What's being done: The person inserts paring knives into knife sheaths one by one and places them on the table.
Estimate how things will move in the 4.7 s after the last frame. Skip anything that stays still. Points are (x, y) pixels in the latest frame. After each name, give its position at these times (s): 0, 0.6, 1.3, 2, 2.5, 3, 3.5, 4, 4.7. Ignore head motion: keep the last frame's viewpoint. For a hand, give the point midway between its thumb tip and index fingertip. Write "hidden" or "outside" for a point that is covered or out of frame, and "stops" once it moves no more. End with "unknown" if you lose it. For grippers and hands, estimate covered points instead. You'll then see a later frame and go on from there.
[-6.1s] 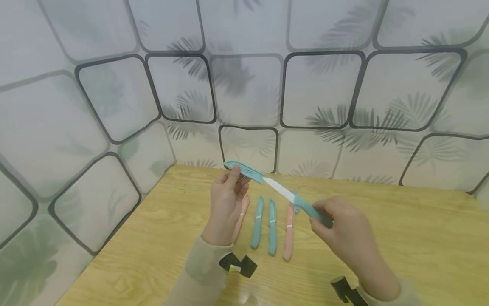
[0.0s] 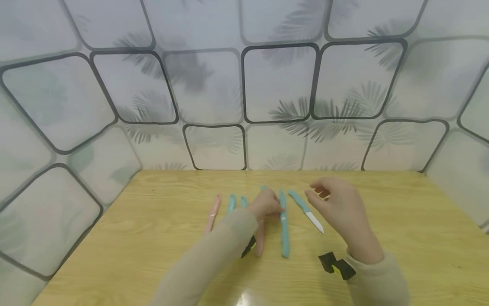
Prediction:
blue knife sheath: (264, 189) (264, 189) (264, 189) (264, 189) (271, 202) (276, 202) hidden hidden hidden
left hand: (281, 210) (278, 213) (276, 210) (265, 189) (274, 189) (279, 193) (279, 192) (276, 186) unknown

